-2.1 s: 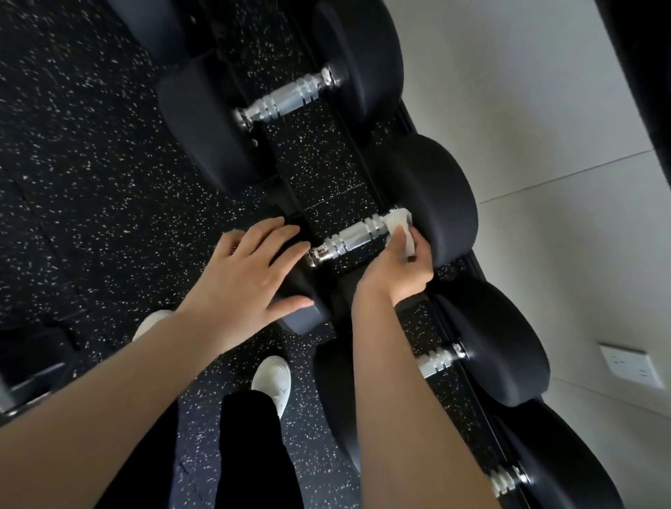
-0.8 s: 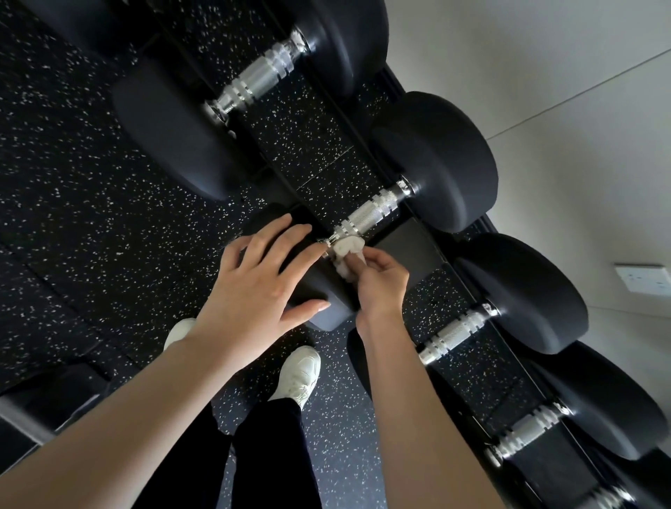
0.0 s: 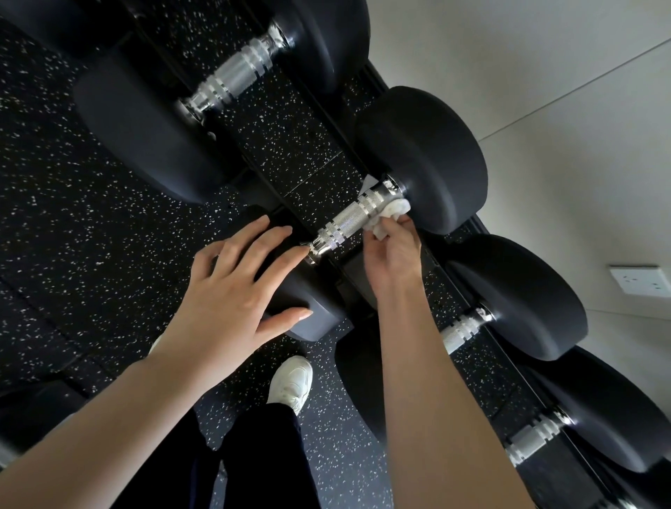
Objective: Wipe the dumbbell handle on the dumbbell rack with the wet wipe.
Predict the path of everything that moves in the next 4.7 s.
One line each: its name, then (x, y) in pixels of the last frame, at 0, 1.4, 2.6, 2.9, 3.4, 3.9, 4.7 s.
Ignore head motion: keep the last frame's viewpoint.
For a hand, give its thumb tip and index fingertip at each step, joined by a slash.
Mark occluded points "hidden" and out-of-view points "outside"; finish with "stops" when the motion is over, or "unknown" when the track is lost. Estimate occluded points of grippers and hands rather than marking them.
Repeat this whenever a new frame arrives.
white wet wipe: (388, 210) (326, 245) (334, 230) (336, 232) (363, 197) (366, 181) (345, 200)
right hand: (371, 218)/(386, 205) (317, 255)/(320, 244) (331, 225)/(332, 217) (333, 231)/(338, 221) (351, 212)/(357, 192) (358, 183)/(363, 178) (336, 204)/(341, 200)

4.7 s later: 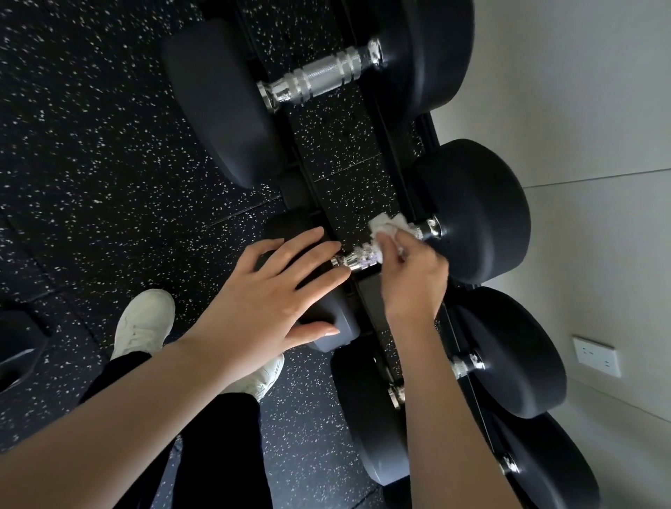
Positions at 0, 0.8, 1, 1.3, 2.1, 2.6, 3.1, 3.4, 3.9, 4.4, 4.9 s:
white wet wipe: (389, 228) (418, 204) (417, 162) (370, 65) (363, 58) (339, 69) (277, 89) (290, 104) (364, 86) (318, 106) (295, 122)
left hand: (334, 317)/(335, 266) (348, 296)/(336, 234) (327, 224)/(311, 163) (258, 131)/(249, 70) (233, 101)/(237, 61) (234, 103)/(239, 56) (234, 104)/(241, 54) (235, 102)/(240, 55) (234, 106)/(239, 57) (234, 106)/(241, 53) (235, 105)/(239, 52)
right hand: (381, 230)/(384, 225) (414, 208)/(411, 199) (413, 164)/(405, 159) (362, 78)/(369, 84) (357, 71)/(372, 59) (334, 82)/(341, 70) (274, 102)/(281, 92) (293, 122)/(296, 99) (354, 96)/(367, 80) (297, 118)/(311, 107) (287, 129)/(295, 112)

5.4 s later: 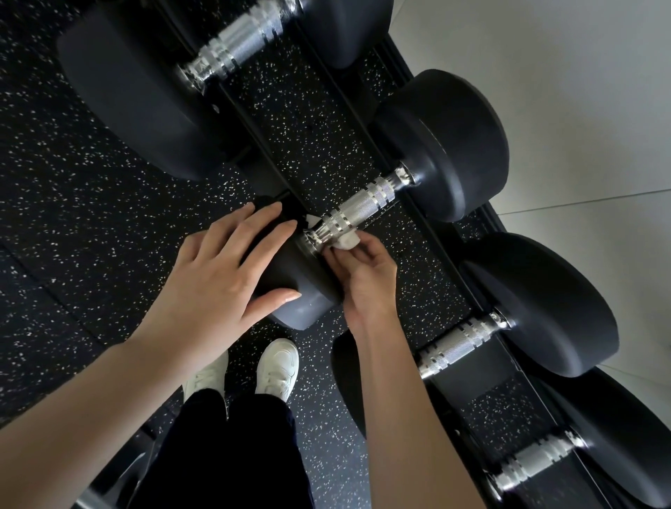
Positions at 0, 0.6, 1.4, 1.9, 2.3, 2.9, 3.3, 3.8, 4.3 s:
white wet wipe: (343, 238) (366, 226) (395, 201) (359, 224) (341, 246) (336, 242) (351, 233) (378, 176) (375, 175)
right hand: (332, 250)/(339, 232) (351, 234)/(366, 220) (379, 206)/(402, 195) (346, 230)/(361, 225) (323, 252)/(339, 245) (330, 252)/(340, 239) (365, 230)/(361, 216) (380, 174)/(387, 163) (380, 176)/(391, 159)

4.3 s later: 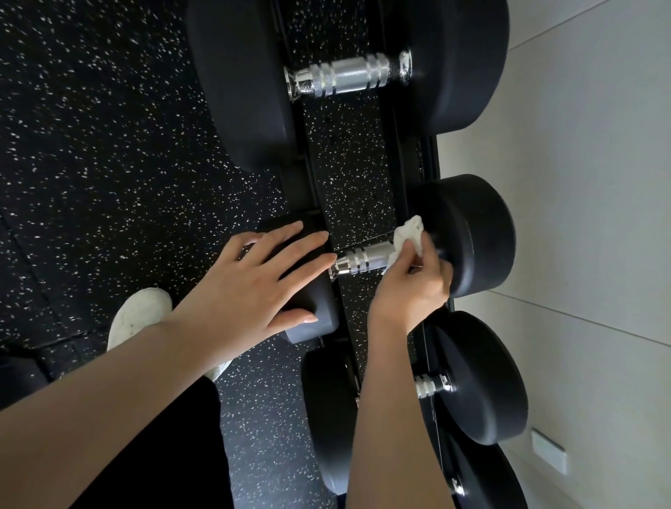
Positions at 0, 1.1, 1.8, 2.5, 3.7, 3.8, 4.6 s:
white wet wipe: (406, 238) (383, 235) (338, 248) (411, 245) (398, 68) (394, 71) (306, 87)
left hand: (311, 308)/(323, 248) (308, 309)/(322, 248) (309, 308)/(324, 246) (314, 310)/(321, 250) (298, 97)/(291, 47) (297, 97)/(291, 50) (297, 96)/(289, 44)
right hand: (410, 241)/(423, 231) (391, 236)/(391, 229) (342, 246)/(334, 248) (423, 252)/(427, 241) (408, 76)/(415, 73) (401, 80)/(409, 72) (298, 96)/(304, 94)

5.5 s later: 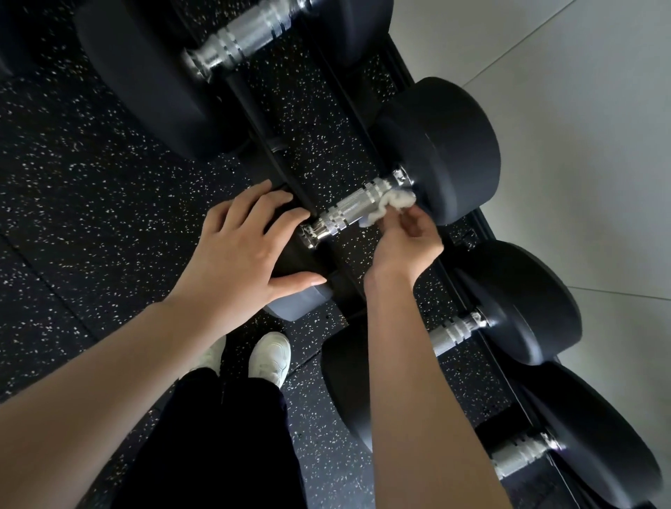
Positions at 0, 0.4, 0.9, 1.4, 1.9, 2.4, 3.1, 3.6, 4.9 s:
white wet wipe: (391, 203) (391, 203) (344, 235) (331, 230) (306, 218) (354, 182) (345, 189) (306, 224) (273, 38)
left hand: (319, 271)/(298, 216) (320, 270)/(296, 216) (319, 269)/(296, 216) (320, 268)/(297, 219) (310, 273)/(285, 199) (309, 271)/(282, 201) (309, 270)/(283, 203) (311, 274)/(283, 200) (169, 77)/(153, 25)
right hand: (388, 207)/(396, 199) (375, 210)/(388, 205) (325, 242)/(339, 235) (329, 237)/(334, 228) (305, 218)/(311, 208) (354, 169)/(364, 166) (338, 177)/(346, 189) (293, 209)/(311, 231) (278, 33)/(285, 26)

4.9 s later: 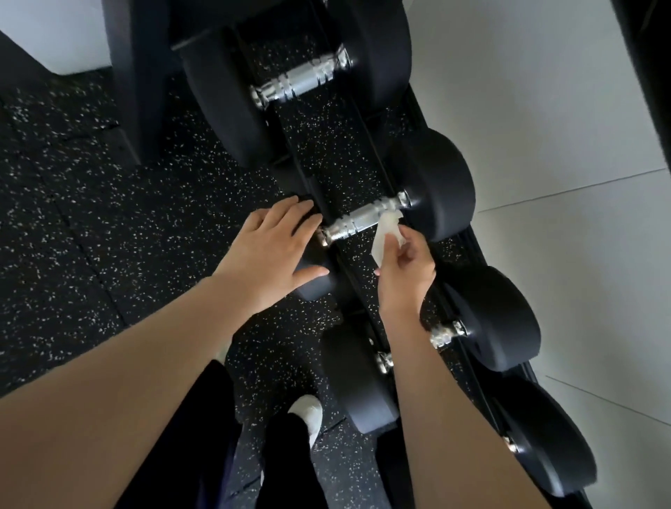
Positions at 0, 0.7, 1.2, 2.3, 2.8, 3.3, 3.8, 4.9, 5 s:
white wet wipe: (386, 235) (361, 214) (333, 231) (397, 219) (354, 238) (364, 235) (383, 208) (343, 235) (344, 229)
right hand: (391, 236)/(395, 227) (360, 223)/(362, 210) (330, 245)/(333, 232) (393, 220)/(390, 220) (340, 247)/(350, 244) (349, 243)/(361, 236) (374, 223)/(388, 210) (334, 239)/(338, 231) (334, 233)/(337, 226)

